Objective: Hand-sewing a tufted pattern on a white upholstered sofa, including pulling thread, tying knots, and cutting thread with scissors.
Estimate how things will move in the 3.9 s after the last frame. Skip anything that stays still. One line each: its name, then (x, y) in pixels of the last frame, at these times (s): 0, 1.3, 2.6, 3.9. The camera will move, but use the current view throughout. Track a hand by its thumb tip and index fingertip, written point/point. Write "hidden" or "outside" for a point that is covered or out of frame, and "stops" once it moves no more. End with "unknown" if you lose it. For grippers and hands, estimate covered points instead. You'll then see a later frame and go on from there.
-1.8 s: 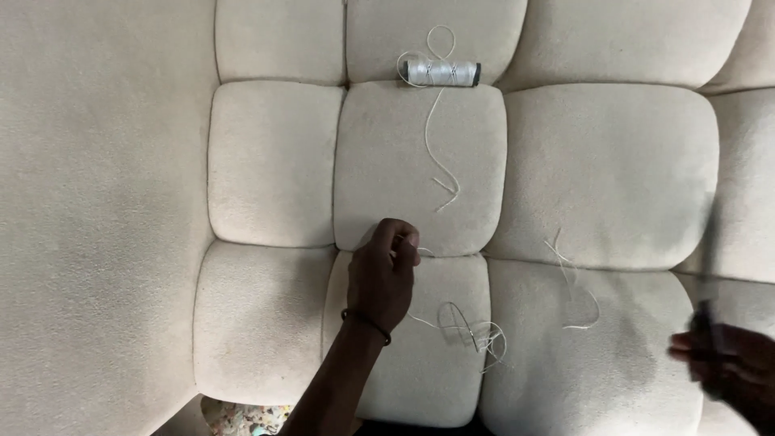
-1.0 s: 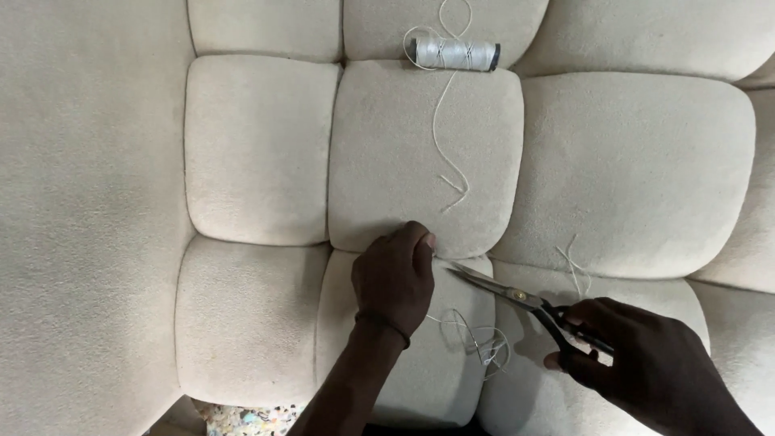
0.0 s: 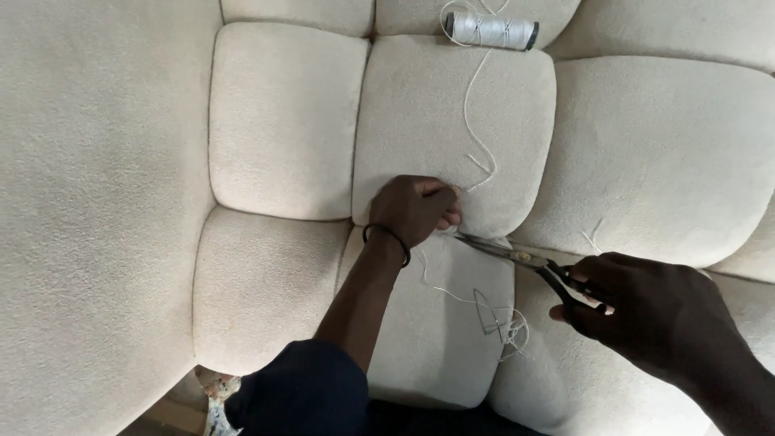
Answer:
black-handled tailor scissors: (540, 265) (548, 254) (655, 324) (655, 324)
curved needle with white thread: (490, 317) (492, 307) (503, 324) (484, 280)
left hand: (455, 192)/(461, 211) (453, 197)/(457, 216) (433, 381)/(429, 355) (468, 277)/(454, 257)
right hand: (557, 316)/(575, 287) (575, 299)/(577, 262) (522, 311)/(519, 305) (493, 243)/(503, 246)

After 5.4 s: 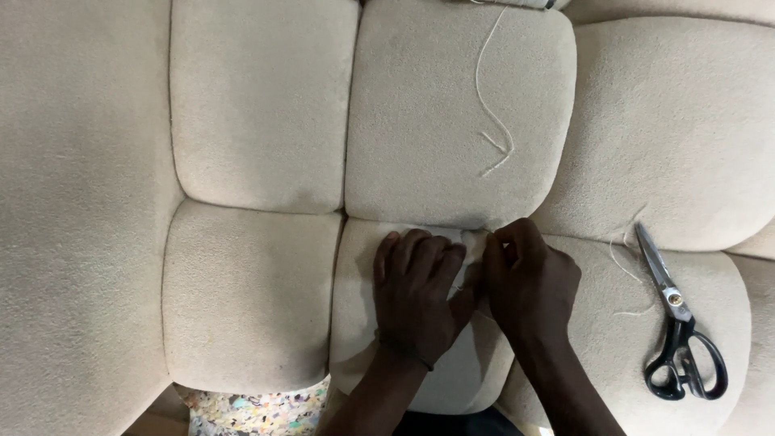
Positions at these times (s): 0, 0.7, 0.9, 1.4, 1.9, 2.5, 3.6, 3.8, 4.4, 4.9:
curved needle with white thread: (487, 236) (481, 240) (477, 245) (488, 313) (493, 302) (482, 295) (468, 259) (468, 259) (468, 262) (461, 261)
left hand: (480, 270)/(461, 252) (449, 278)/(450, 243) (452, 285)/(433, 237) (456, 276)/(425, 256) (453, 273)/(419, 247) (458, 275)/(422, 251) (459, 272)/(428, 239) (454, 264)/(425, 241) (456, 261)/(431, 246) (419, 243)/(417, 235)
right hand: (499, 241)/(501, 249) (486, 246)/(493, 238) (494, 242)/(497, 242) (483, 241)/(489, 242) (492, 248)/(501, 251) (483, 235)/(496, 242) (477, 231)/(497, 239) (491, 247)/(504, 251) (477, 230)/(491, 251) (486, 253)/(488, 232)

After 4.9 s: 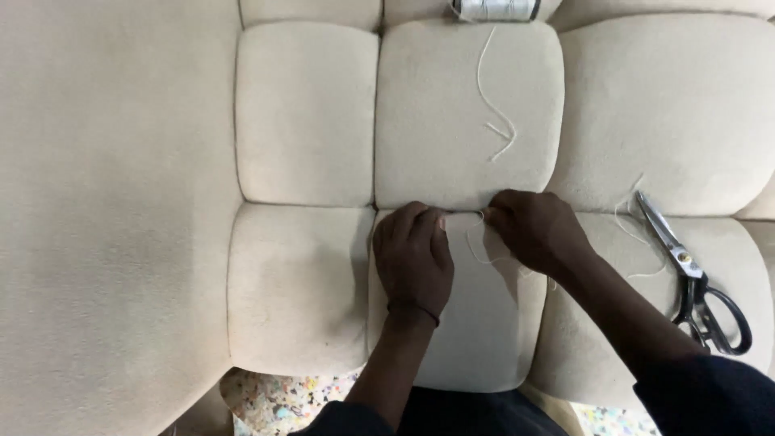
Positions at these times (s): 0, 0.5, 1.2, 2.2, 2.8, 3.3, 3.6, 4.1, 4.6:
curved needle with white thread: (481, 248) (472, 221) (482, 239) (471, 227) (472, 229) (463, 234) (438, 234) (480, 254) (462, 244)
left hand: (439, 221)/(438, 217) (431, 219)/(432, 219) (437, 213)/(436, 218) (444, 210)/(451, 211) (446, 205)/(447, 212) (446, 194)/(455, 206) (445, 197)/(455, 207) (444, 199)/(452, 215) (396, 194)/(418, 199)
right hand: (503, 239)/(503, 220) (489, 220)/(501, 218) (497, 220)/(498, 214) (490, 223)/(503, 217) (490, 221)/(496, 218) (478, 232)/(482, 215) (444, 239)/(450, 220) (594, 277)/(603, 252) (504, 262)/(517, 224)

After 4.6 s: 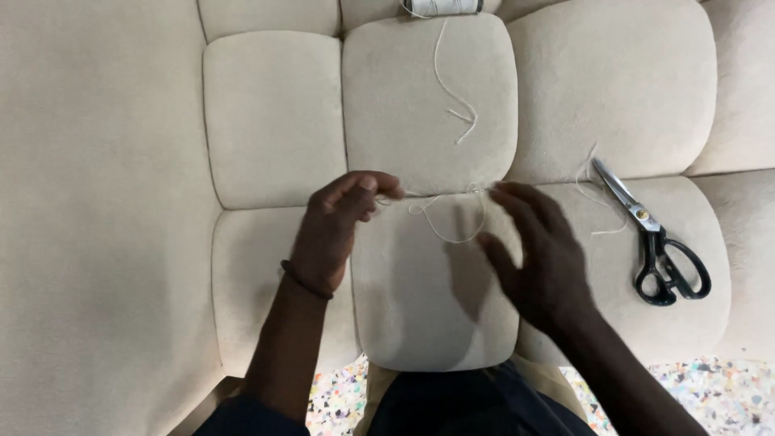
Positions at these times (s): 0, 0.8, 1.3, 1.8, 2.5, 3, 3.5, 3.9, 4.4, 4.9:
black-handled tailor scissors: (650, 229) (650, 229) (650, 229) (652, 237) (575, 257) (518, 214) (502, 201) (496, 196) (493, 199) (549, 243)
curved needle with white thread: (442, 218) (389, 191) (581, 258) (534, 279) (506, 273) (483, 256) (479, 250) (479, 249) (480, 246) (477, 238)
left hand: (374, 176)/(396, 181) (363, 136)/(360, 177) (429, 205)/(420, 228) (432, 224)/(404, 205) (420, 201)/(422, 205) (407, 197)/(413, 201) (406, 194)/(414, 201) stops
right hand: (484, 233)/(492, 194) (706, 99)/(675, 111) (757, 250)/(725, 247) (649, 285)/(666, 277) (647, 309)/(656, 287) (544, 264)/(562, 226) (525, 245)/(548, 217) (522, 232)/(529, 206) (529, 226)/(541, 215) (539, 284)/(572, 282)

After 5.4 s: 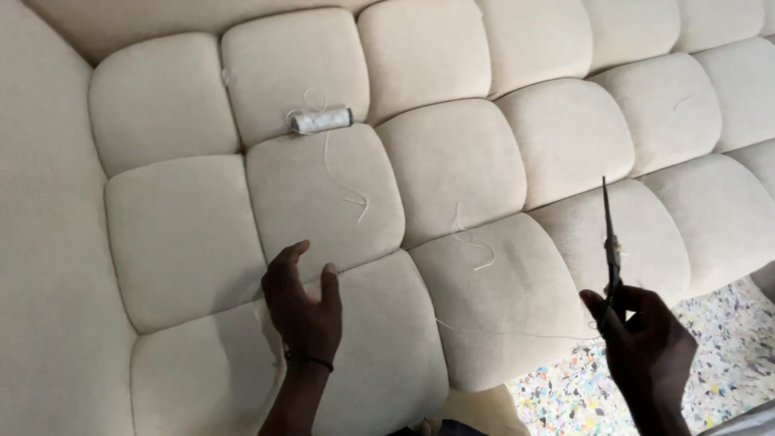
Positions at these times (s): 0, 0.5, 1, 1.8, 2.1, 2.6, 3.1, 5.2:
black-handled tailor scissors: (614, 266) (589, 218) (591, 216) (587, 215) (585, 209) (586, 211) (594, 214) (632, 179)
curved needle with white thread: (515, 332) (510, 296) (494, 317) (483, 310) (479, 305) (482, 308) (503, 321) hidden
wavy white thread scrap: (460, 222) (470, 224) outside hidden hidden hidden hidden hidden
short white thread scrap: (354, 201) (354, 201) (354, 201) (353, 197) (359, 184) (297, 265) hidden hidden
left hand: (333, 263)/(316, 246) (452, 233)/(468, 217) (543, 403)/(534, 402) (369, 215)/(373, 217) (365, 188)/(360, 192) (293, 274)/(256, 270) (464, 174)/(398, 164) (428, 216)/(395, 183)
right hand: (588, 291)/(606, 300) (554, 239)/(577, 235) (557, 238)/(578, 241) (556, 239)/(569, 238) (559, 233)/(575, 236) (553, 238)/(576, 235) (559, 244)/(571, 239) unknown

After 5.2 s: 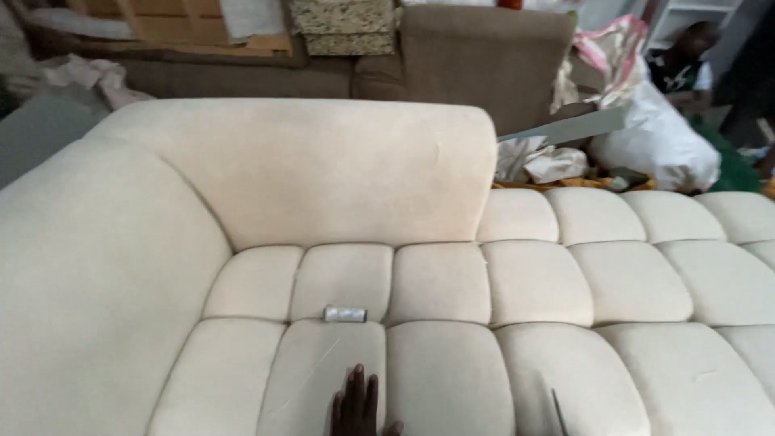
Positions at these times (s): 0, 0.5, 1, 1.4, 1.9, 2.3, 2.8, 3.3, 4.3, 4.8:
tangled white thread scrap: (482, 253) (482, 253) (482, 253) (482, 253) (475, 233) (419, 240) (431, 239) (419, 241) (412, 260) (410, 256)
left hand: (401, 420)/(372, 377) (372, 417)/(324, 382) (337, 369)/(301, 354) (346, 349)/(298, 326) (324, 360)/(290, 343) (347, 369)/(298, 344) (348, 353)/(299, 329) (345, 347)/(298, 325) (338, 347)/(297, 329) (258, 326)/(218, 311)

